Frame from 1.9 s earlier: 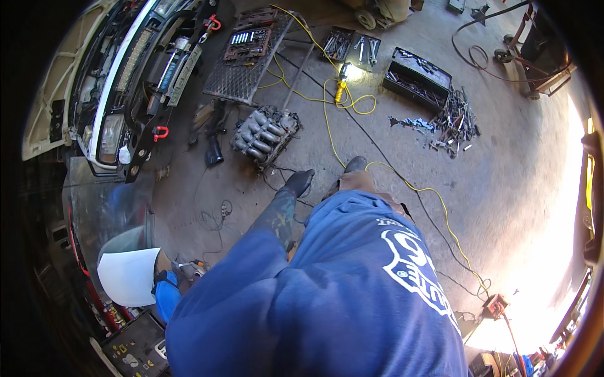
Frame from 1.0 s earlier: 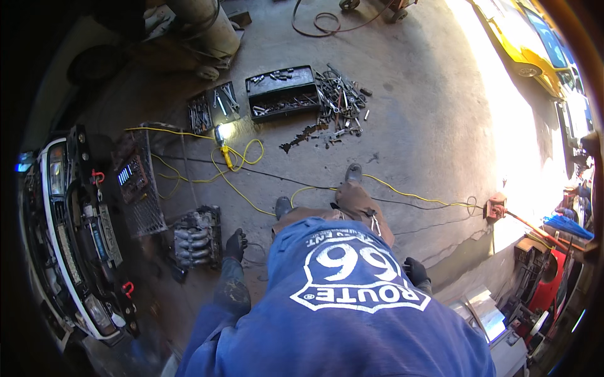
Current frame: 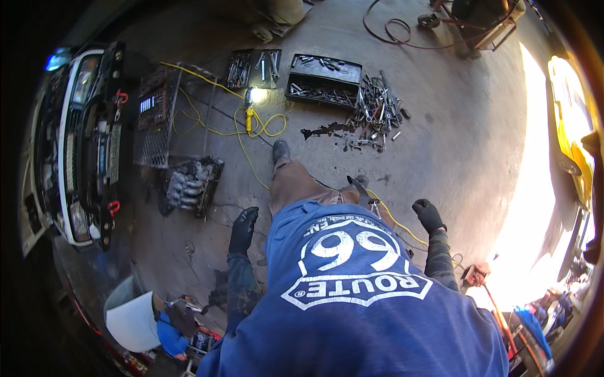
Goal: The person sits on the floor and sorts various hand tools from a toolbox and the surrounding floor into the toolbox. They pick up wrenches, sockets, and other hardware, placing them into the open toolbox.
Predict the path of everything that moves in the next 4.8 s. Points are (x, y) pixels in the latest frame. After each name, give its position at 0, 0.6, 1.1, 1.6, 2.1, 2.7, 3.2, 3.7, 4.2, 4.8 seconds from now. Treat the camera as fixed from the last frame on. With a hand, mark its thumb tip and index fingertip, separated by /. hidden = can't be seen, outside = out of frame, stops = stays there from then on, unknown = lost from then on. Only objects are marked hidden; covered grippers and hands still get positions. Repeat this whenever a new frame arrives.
small silver pliers: hidden hidden hidden hidden hidden (353, 130) (334, 129) (341, 120) (341, 118) hidden
left hand: (254, 214)/(258, 208) (244, 183)/(246, 182) (237, 179)/(237, 178) (208, 176)/(207, 178) (304, 132)/(308, 125) (322, 114)/(330, 104) (326, 126)/(336, 117) (331, 123)/(332, 115) (335, 125)/(331, 130) (326, 106)/(330, 98)
right hand: (415, 206)/(416, 203) (313, 179)/(319, 169) (303, 189)/(309, 190) (284, 182)/(284, 183) (354, 141)/(355, 141) (357, 136)/(360, 137) (339, 131)/(339, 135) (355, 123)/(345, 118) (336, 119)/(330, 115) (379, 147)/(386, 145)

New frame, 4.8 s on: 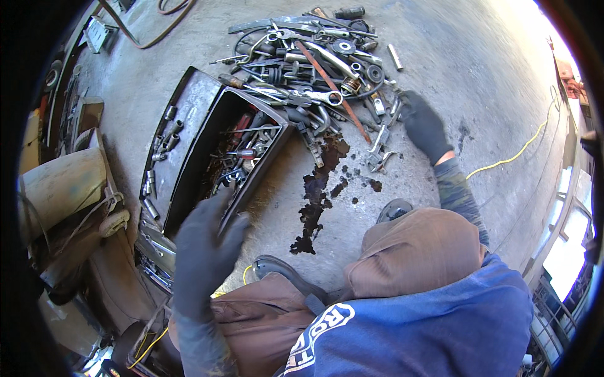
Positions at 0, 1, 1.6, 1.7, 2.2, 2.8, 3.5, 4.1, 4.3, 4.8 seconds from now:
large olive-handled pliers: (260, 91) (276, 91) (292, 69) (271, 70) (213, 182) stops
slim steel socket: (176, 128) (176, 128) (176, 128) (176, 128) (176, 128) (178, 123) (182, 117) (194, 187) hidden hidden
left hand: (243, 222)/(227, 195) (241, 301)/(210, 252) (259, 313)/(229, 261) (297, 319)/(274, 273) (325, 308)/(308, 276) (324, 301)/(302, 265) (307, 287)/(290, 260) (308, 293)/(292, 261) (309, 300)/(292, 263) (277, 279)/(257, 247)
right hand: (401, 109)/(403, 91) (302, 106)/(304, 90) (336, 56)/(310, 58) (331, 49)/(301, 52) (227, 149)/(229, 145) (183, 148)/(178, 136) (189, 124)/(184, 113) (202, 184)/(197, 170) (172, 164)/(166, 147) (172, 152)/(165, 135)

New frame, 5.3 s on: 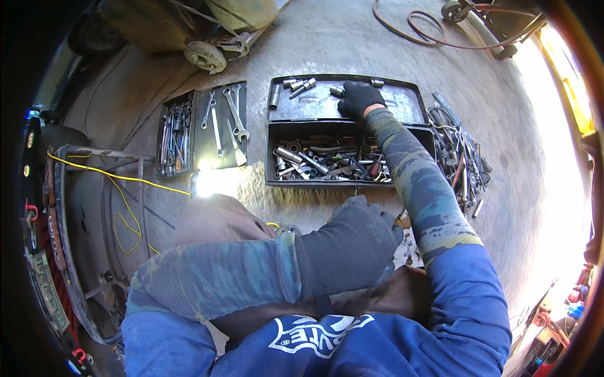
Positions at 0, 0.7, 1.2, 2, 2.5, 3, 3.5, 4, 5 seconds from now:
short chrome socket: (349, 91) (362, 136) (360, 136) hidden hidden hidden hidden hidden hidden
long chrome bit socket: (303, 88) (303, 88) (303, 88) (303, 88) (303, 88) (305, 92) (318, 115) hidden hidden
left hand: (384, 267)/(385, 233) (387, 291)/(387, 260) (386, 292)/(385, 261) (378, 295)/(381, 262) (373, 274)/(375, 238) (369, 258)/(366, 227) (374, 287)/(377, 251) (370, 288)/(368, 251) (277, 152)/(273, 144)
right hand: (346, 102)/(348, 90) (369, 149)/(366, 142) (363, 150)/(362, 139) (339, 143)/(336, 136) (343, 92)/(340, 83) (315, 95)/(321, 88) (320, 128)/(320, 114) (336, 105)/(325, 90) (384, 172)/(388, 168)

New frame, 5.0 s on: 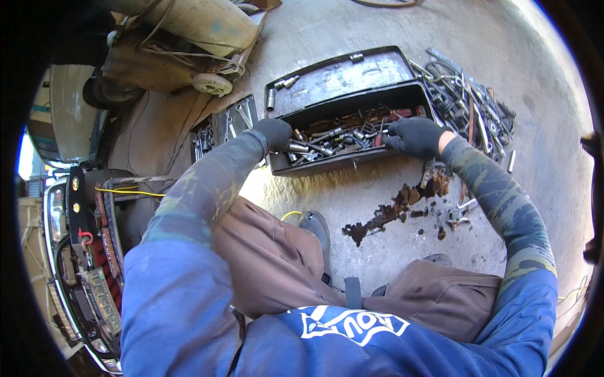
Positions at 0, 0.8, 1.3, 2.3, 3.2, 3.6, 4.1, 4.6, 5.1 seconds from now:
small chrome socket: (290, 82) (290, 82) (289, 86) (288, 95) hidden hidden hidden hidden hidden
socket with thin extension bar: hidden hidden hidden hidden hidden hidden hidden (336, 77) (333, 64)
left hand: (287, 147)/(284, 141) (306, 139)/(294, 137) (292, 85)/(289, 79) (304, 92)/(303, 94) (339, 125)/(346, 119) (344, 136)/(346, 134) (342, 141)/(347, 133) (329, 67)/(330, 71) (367, 116)/(365, 111)

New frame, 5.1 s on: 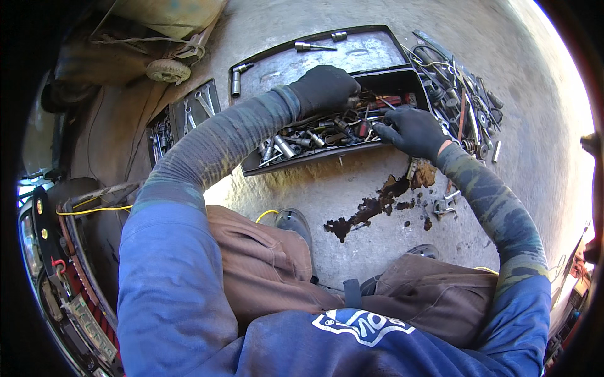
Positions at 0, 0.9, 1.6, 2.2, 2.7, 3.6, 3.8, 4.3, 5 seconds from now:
dark socket with extension: hidden hidden hidden hidden (313, 141) (319, 52) (326, 55) (317, 48) (317, 48)
left hand: (350, 102)/(347, 96) (337, 125)/(330, 119) (326, 119)/(330, 113) (296, 147)/(302, 138) (295, 150)/(299, 142) (311, 62)/(307, 61) (315, 54)/(309, 49) (290, 37)/(281, 24) (272, 91)/(273, 94)

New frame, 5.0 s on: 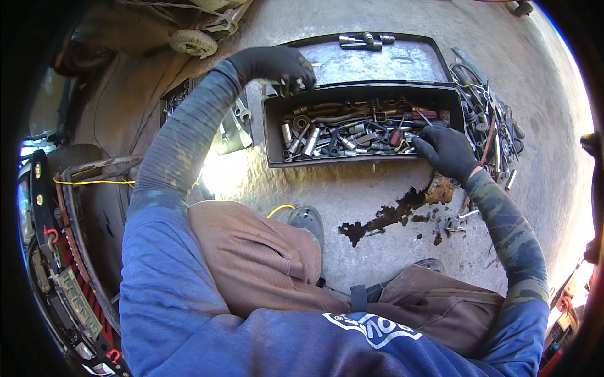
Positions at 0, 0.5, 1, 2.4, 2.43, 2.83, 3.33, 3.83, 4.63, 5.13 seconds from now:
chrome socket with short extension: hidden hidden (327, 89) (344, 47) stops
left hand: (310, 82)/(308, 85) (304, 141)/(301, 138) (325, 99)/(316, 97) (267, 48)/(263, 41) (265, 48)/(261, 42) (293, 58)/(289, 57) (326, 136)/(323, 126) (339, 140)/(349, 127) (274, 79)/(267, 87) (247, 58)/(246, 47)

